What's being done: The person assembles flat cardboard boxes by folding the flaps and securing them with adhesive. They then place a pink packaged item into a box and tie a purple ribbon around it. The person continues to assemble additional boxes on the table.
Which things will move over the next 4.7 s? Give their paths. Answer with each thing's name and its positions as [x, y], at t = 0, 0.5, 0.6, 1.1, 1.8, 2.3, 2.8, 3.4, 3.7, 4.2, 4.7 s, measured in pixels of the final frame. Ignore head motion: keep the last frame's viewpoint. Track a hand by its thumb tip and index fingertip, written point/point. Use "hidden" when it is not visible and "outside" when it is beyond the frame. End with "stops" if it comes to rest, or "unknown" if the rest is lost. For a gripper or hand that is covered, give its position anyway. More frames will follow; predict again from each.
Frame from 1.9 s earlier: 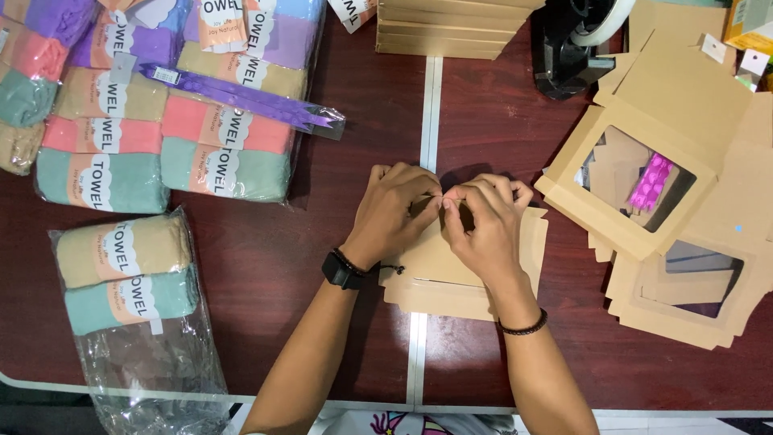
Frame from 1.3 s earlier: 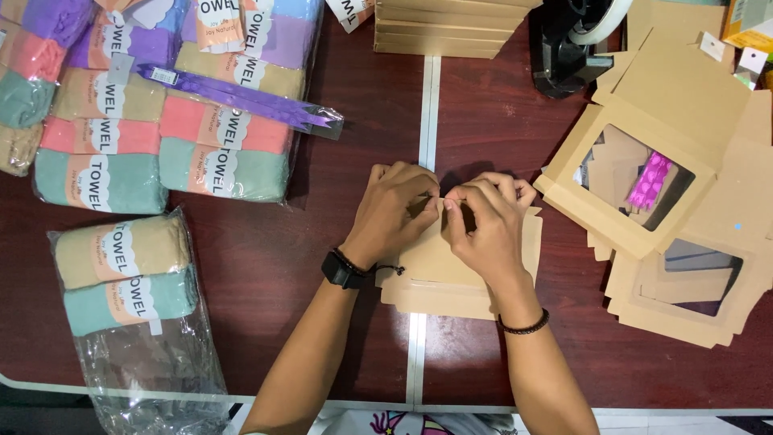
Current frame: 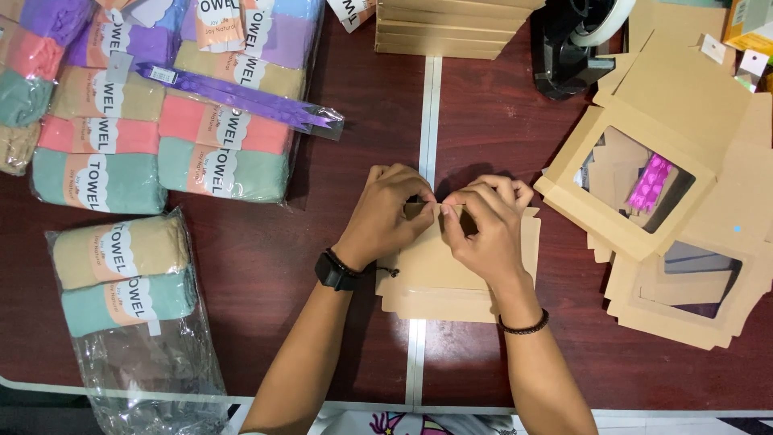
left hand: [434, 205]/[429, 207] [432, 203]/[431, 206] [433, 203]/[429, 205] [427, 203]/[427, 202] [425, 200]/[426, 201] [420, 198]/[421, 199] [419, 201]/[421, 200] [418, 196]/[421, 194] stops

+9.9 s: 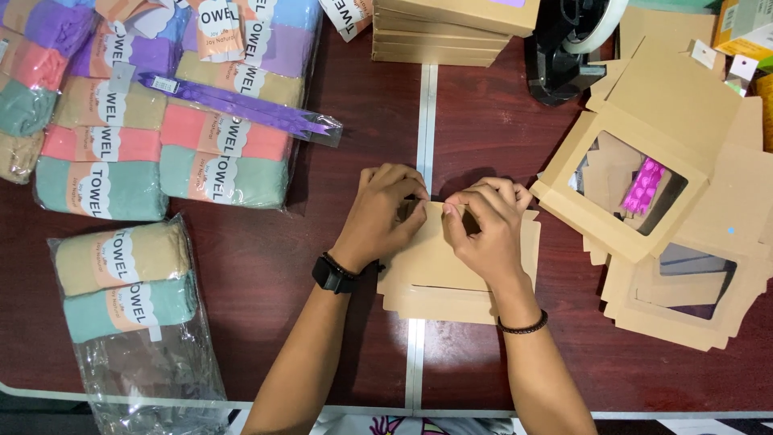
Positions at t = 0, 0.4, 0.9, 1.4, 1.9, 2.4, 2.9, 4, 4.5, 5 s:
left hand: [423, 205]/[425, 202] [426, 207]/[428, 204] [430, 208]/[430, 206] [423, 203]/[421, 203] [411, 198]/[412, 197] [415, 199]/[416, 198] [416, 201]/[416, 200] [417, 199]/[419, 200] [417, 201]/[418, 198] [407, 189]/[408, 178]
right hand: [447, 203]/[446, 206] [446, 203]/[446, 206] [445, 205]/[445, 206] [447, 203]/[448, 206] [455, 199]/[454, 202] [452, 200]/[453, 203] [451, 201]/[453, 203] [450, 201]/[451, 205] [453, 201]/[450, 201] [579, 38]/[552, 49]

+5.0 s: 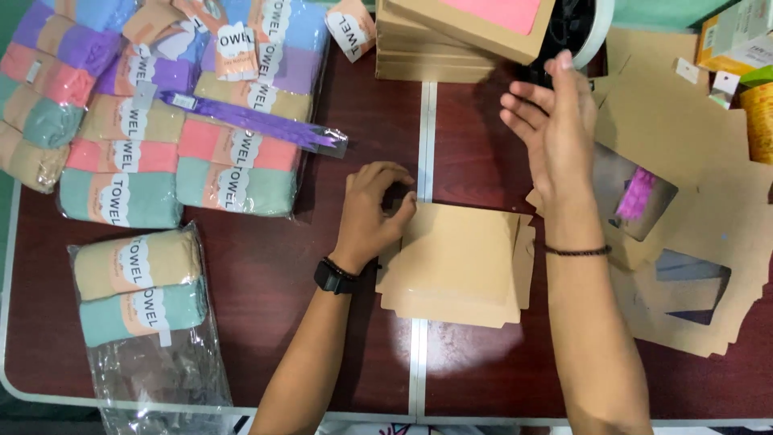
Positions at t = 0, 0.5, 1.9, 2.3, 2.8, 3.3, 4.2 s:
windowed gift box with pink towel: [486, 10] [486, 58] [441, 202] [443, 221] [450, 226] [452, 230] [448, 235]
purple ribbon bow: hidden [436, 2] [413, 164] [418, 175] [422, 182] [425, 186] [426, 192]
left hand: [411, 196]/[411, 186] [383, 168]/[393, 160] [391, 180]/[403, 160] [419, 181]/[416, 185] [415, 191]/[418, 185] [421, 195]/[424, 186] [409, 177]/[429, 188]
right hand: [566, 56]/[544, 66] [550, 118]/[550, 112] [454, 178]/[450, 176] [457, 174]/[448, 171] [463, 156]/[456, 159] [454, 146]/[453, 144] [412, 164]/[409, 153]

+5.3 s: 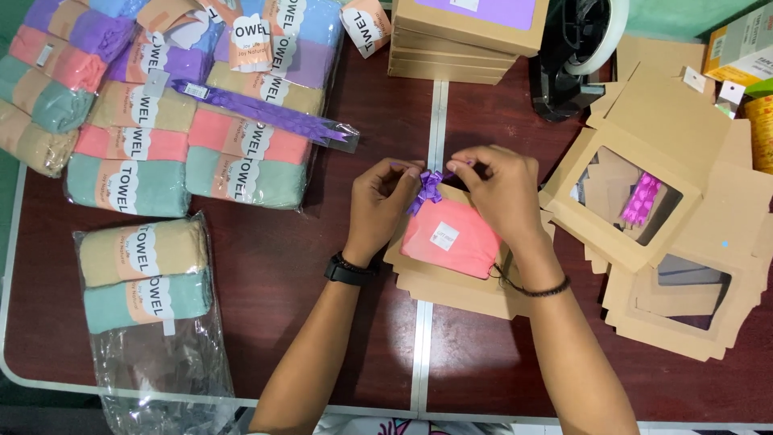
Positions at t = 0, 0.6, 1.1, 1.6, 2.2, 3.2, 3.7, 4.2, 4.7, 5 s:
purple ribbon bow: [429, 186] [426, 185] [427, 185] [427, 184] [439, 196] [433, 206] [440, 199] stops
left hand: [414, 169]/[420, 171] [413, 168]/[417, 172] [413, 173]/[415, 175] [412, 169]/[413, 174] [426, 183]/[427, 184] [428, 184]/[433, 184] [425, 177]/[431, 176] [426, 178]/[431, 182] [441, 194]/[434, 179] [437, 187]/[434, 177]
right hand: [449, 163]/[450, 157] [436, 217]/[430, 219] [404, 199]/[405, 195] [466, 212]/[461, 204] [440, 159]/[437, 155] [436, 167]/[430, 159] [430, 224]/[431, 226] [460, 214]/[461, 209] [453, 223]/[455, 216] [467, 217]/[466, 209]

